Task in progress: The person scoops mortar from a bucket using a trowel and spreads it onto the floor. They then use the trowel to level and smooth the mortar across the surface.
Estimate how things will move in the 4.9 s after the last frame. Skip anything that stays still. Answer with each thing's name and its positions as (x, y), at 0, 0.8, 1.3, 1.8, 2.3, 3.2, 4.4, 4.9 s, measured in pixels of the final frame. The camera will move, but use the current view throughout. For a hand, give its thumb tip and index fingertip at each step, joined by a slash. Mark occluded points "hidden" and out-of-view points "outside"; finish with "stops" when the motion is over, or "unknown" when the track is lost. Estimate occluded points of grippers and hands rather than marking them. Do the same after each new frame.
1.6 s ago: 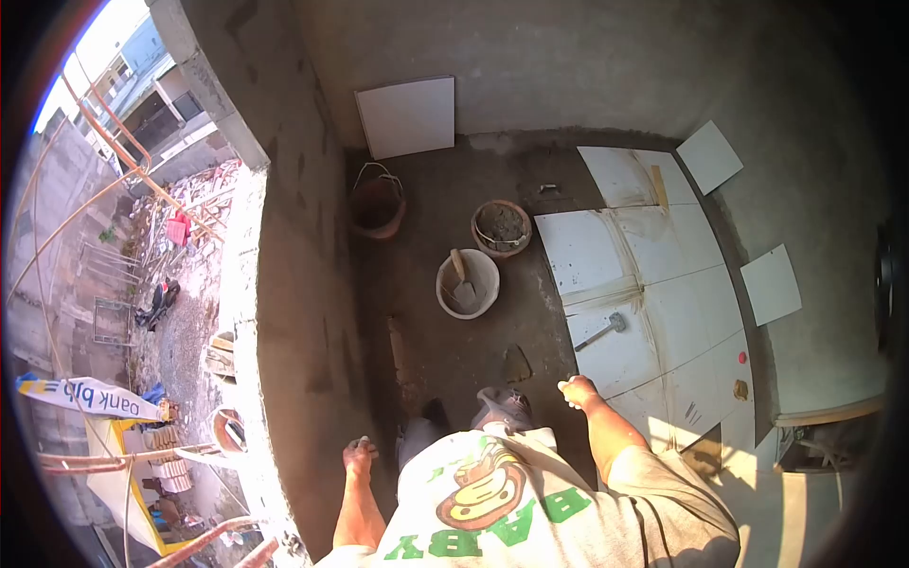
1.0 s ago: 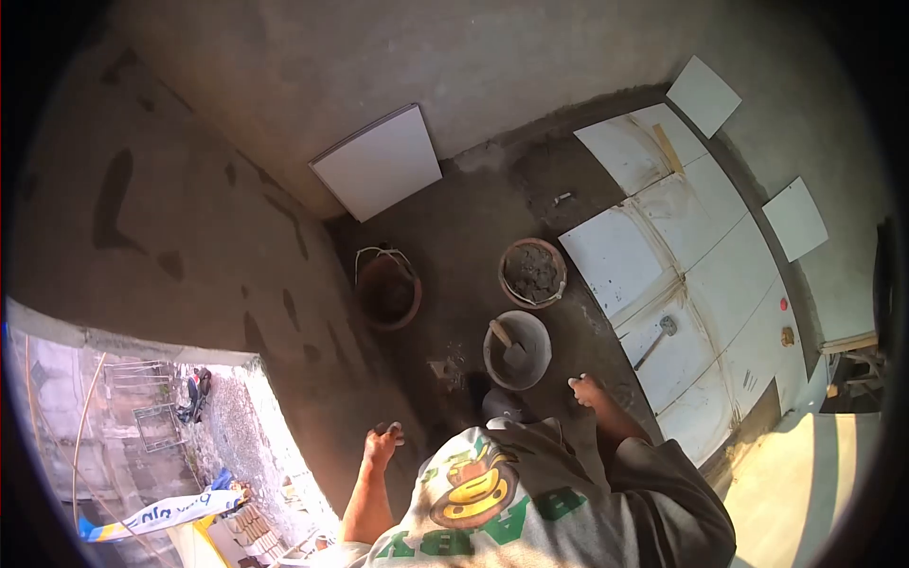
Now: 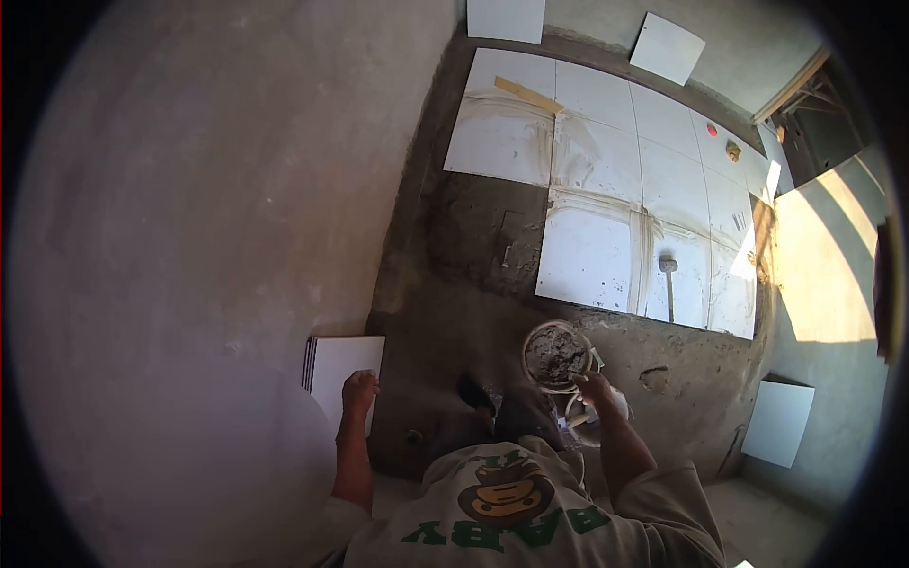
flat steel trowel: (508, 248) (508, 248) (503, 241) (485, 236) (444, 236) (447, 219) (542, 380) (529, 370)
left hand: (374, 372)/(378, 376) (461, 283)/(461, 287) (473, 309)/(474, 320) (477, 306)/(479, 316) (469, 286)/(475, 296) (464, 275)/(471, 284) (525, 285)/(520, 291) (545, 321)/(535, 326)
right hand: (575, 377)/(580, 382) (510, 267)/(515, 276) (500, 244)/(506, 251) (478, 248)/(481, 242) (440, 245)/(439, 237) (441, 230)/(444, 223) (542, 374)/(538, 386) (537, 369)/(531, 373)

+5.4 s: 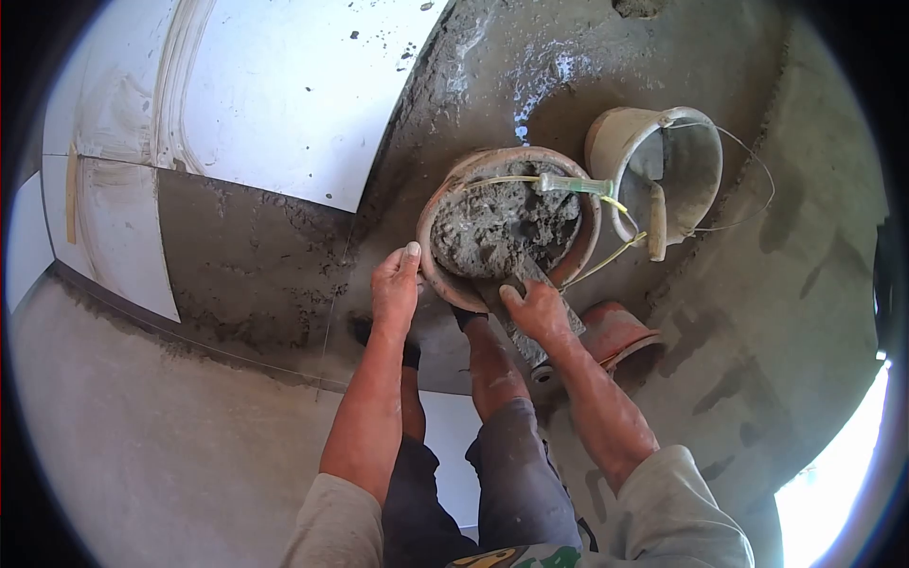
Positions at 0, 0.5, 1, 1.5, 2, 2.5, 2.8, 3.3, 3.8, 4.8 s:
flat steel trowel: (534, 308) (544, 282) (538, 284) (518, 344) (330, 404) (305, 399) (289, 377) (262, 333) (270, 332) (353, 334)
left hand: (414, 246)/(424, 253) (418, 247)/(423, 256) (369, 312)/(370, 305) (394, 397)/(399, 385) (362, 420)/(372, 416) (327, 428)/(337, 416) (328, 424)/(337, 411) (325, 424)/(336, 409) (316, 425)/(326, 412) (343, 407)/(358, 392)
right hand: (502, 292)/(522, 292) (508, 285)/(529, 281) (528, 302)/(544, 297) (517, 373)/(545, 364) (325, 409)/(342, 403) (292, 390)/(309, 394) (301, 391)/(303, 377) (277, 348)/(278, 331) (275, 339)/(274, 316) (368, 371)/(393, 356)

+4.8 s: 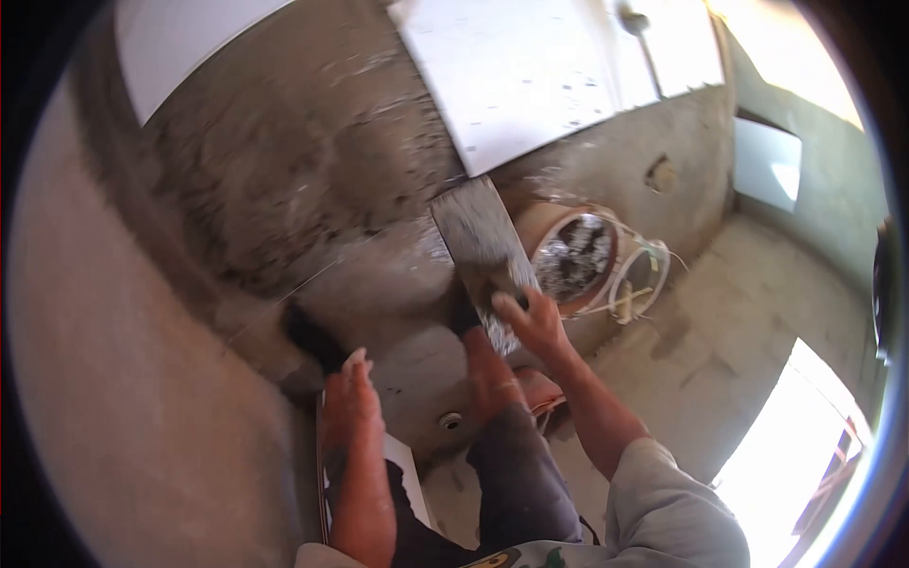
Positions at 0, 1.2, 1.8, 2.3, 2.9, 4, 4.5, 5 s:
flat steel trowel: (486, 260) (623, 280) (595, 282) (583, 286) (590, 301) (578, 327) (329, 233) (167, 196)
orange bucket of mortar: (567, 253) (571, 261) (573, 260) (579, 259) (600, 260) (568, 246) stops
left hand: (355, 357)/(360, 350) (546, 228)/(534, 229) (547, 230)/(534, 232) (554, 237)/(545, 240) (585, 249)/(571, 255) (424, 301)/(414, 297) (333, 356)/(335, 348) (140, 284)/(120, 262)
right hand: (497, 299)/(508, 299) (605, 295)/(609, 288) (577, 285)/(583, 294) (565, 291)/(566, 299) (584, 308)/(579, 308) (579, 353)/(577, 351) (323, 257)/(340, 256) (189, 192)/(193, 215)

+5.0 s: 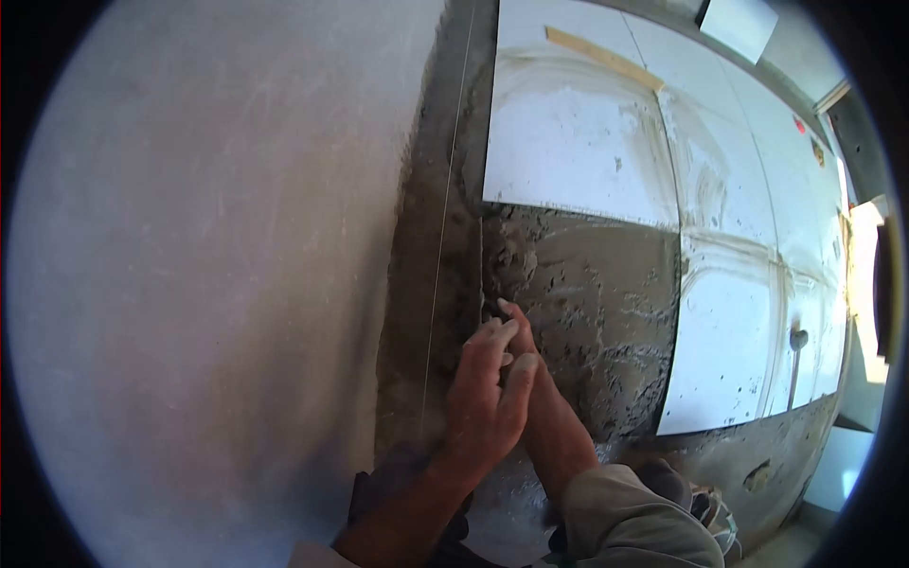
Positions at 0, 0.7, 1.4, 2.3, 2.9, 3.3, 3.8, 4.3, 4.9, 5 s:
flat steel trowel: (484, 284) (497, 265) (481, 269) (585, 267) (501, 264) (593, 271) (631, 286) (521, 261) (512, 259) (533, 260)
left hand: (526, 362)/(512, 326) (580, 325)/(561, 282) (541, 328)/(526, 294) (574, 348)/(561, 315) (570, 350)/(561, 320) (577, 346)/(566, 313) (586, 363)/(574, 331) (579, 368)/(567, 335) (573, 359)/(564, 329) (574, 357)/(565, 325)
right hand: (505, 302)/(492, 319) (509, 309)/(520, 310) (509, 293)/(524, 298) (569, 288)/(577, 295) (504, 286)/(512, 281) (594, 287)/(607, 299) (633, 289)/(628, 309) (522, 267)/(526, 285) (505, 275)/(523, 284) (525, 277)/(541, 287)

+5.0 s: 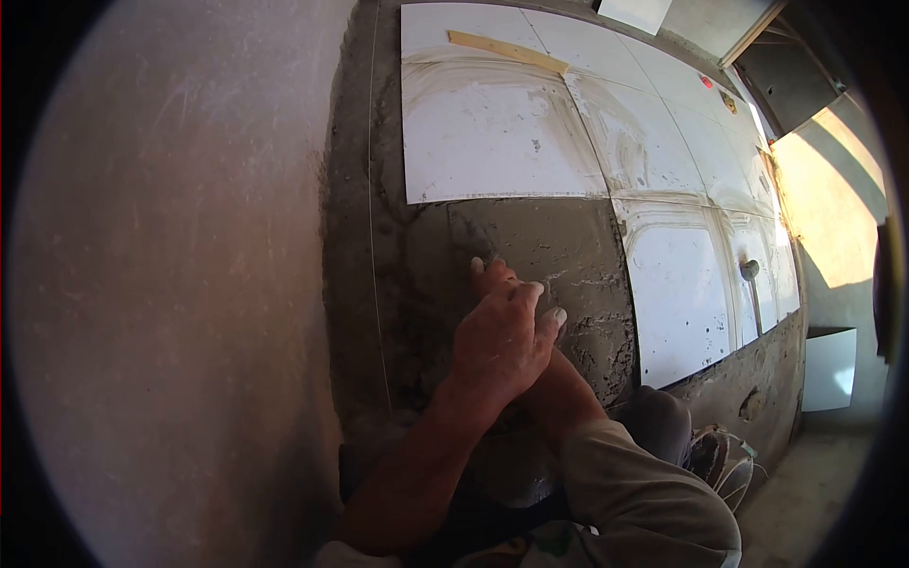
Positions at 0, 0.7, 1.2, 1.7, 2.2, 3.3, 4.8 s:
flat steel trowel: (474, 251) (591, 263) (574, 281) (623, 259) (628, 254) (700, 424) (681, 498)
left hand: (555, 316)/(535, 289) (597, 322)/(574, 296) (625, 324)/(604, 300) (628, 332)/(608, 308) (632, 339)/(611, 315) (569, 287)/(547, 271) (571, 306)/(551, 288)
right hand: (470, 270)/(488, 278) (596, 256)/(601, 270) (582, 295)/(588, 309) (634, 247)/(627, 264) (639, 237)/(634, 253) (721, 420)/(713, 434) (683, 490)/(681, 495)

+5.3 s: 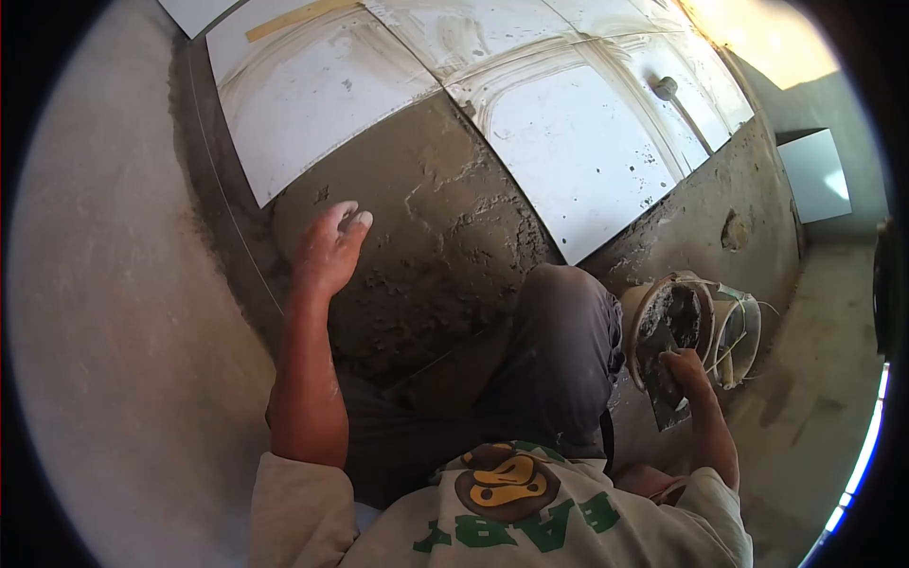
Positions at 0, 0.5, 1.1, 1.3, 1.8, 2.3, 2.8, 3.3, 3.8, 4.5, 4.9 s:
flat steel trowel: (665, 375) (665, 376) (686, 377) (681, 346) (398, 278) (341, 342) (354, 308) (330, 252) (337, 307) (417, 201) (354, 251)
left hand: (362, 218)/(346, 210) (388, 215)/(373, 207) (248, 216)/(242, 208) (195, 251)/(197, 242) (164, 302)/(175, 290) (172, 292)/(187, 281) (174, 288)/(190, 275) (184, 286)/(202, 271) (186, 285)/(202, 271) (170, 295)/(189, 281) (203, 253)/(222, 242)
right hand: (665, 357)/(665, 366) (677, 367)/(670, 376) (705, 381)/(695, 381) (705, 353)/(689, 337) (392, 280)/(408, 264) (349, 324)/(359, 343) (355, 303)/(369, 285) (334, 262)/(348, 242) (346, 315)/(359, 295) (409, 209)/(437, 211) (358, 262)/(381, 251)

